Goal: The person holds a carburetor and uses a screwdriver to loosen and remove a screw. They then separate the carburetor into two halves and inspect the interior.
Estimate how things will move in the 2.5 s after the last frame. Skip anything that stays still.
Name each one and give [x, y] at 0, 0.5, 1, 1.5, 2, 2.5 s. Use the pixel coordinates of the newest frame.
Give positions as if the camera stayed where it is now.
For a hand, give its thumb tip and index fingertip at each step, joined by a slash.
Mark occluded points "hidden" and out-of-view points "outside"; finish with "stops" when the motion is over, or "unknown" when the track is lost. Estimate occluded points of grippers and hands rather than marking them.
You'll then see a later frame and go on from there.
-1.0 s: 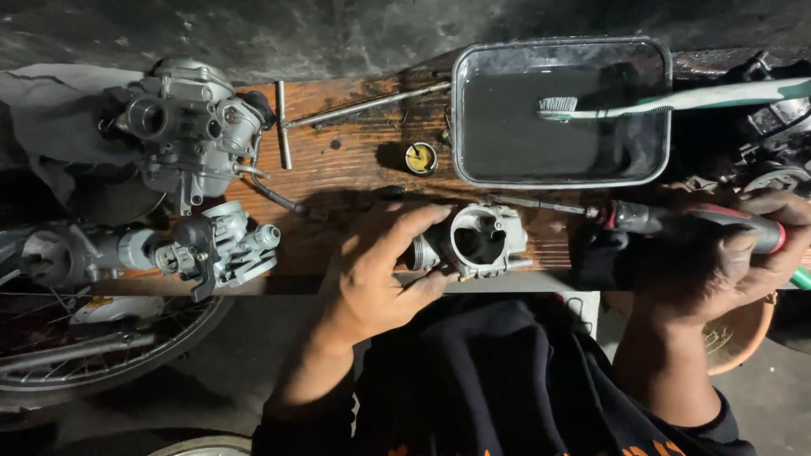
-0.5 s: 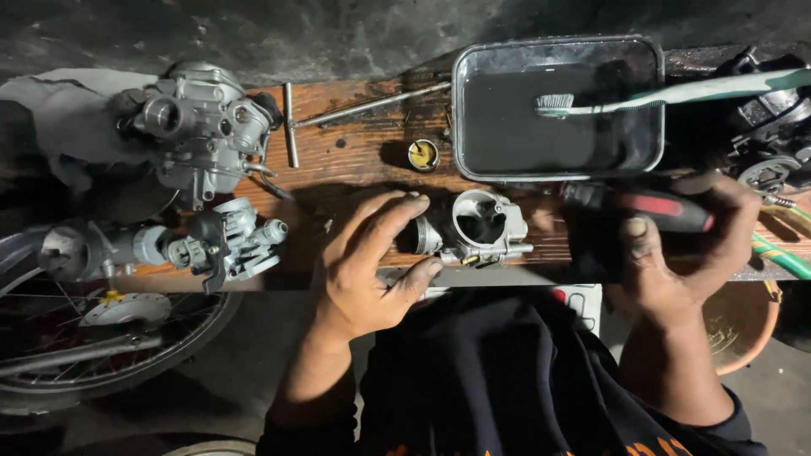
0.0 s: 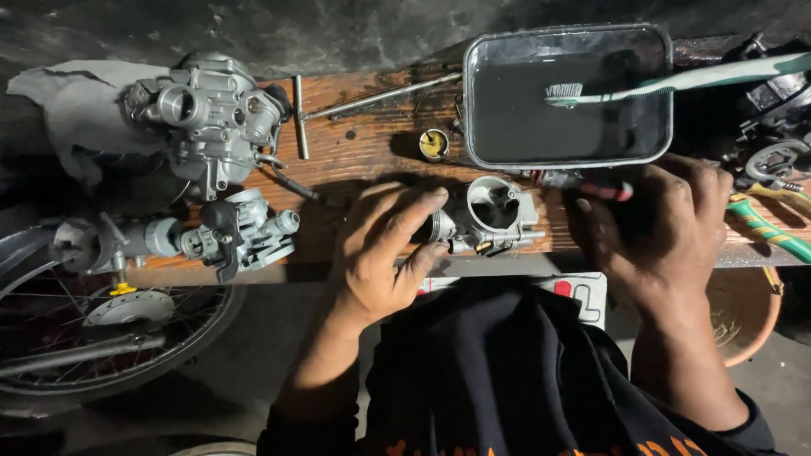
dark cloth rag: [623, 222] [656, 222] [768, 214] [531, 187] [549, 220] [556, 216]
left hand: [443, 242]/[439, 195] [456, 240]/[439, 184] [468, 217]/[448, 165] [495, 234]/[492, 175] [490, 225]/[480, 165] [527, 248]/[474, 162]
right hand: [589, 199]/[640, 175] [623, 223]/[669, 177] [775, 244]/[802, 214] [521, 230]/[522, 154] [530, 234]/[532, 192] [540, 228]/[532, 215]

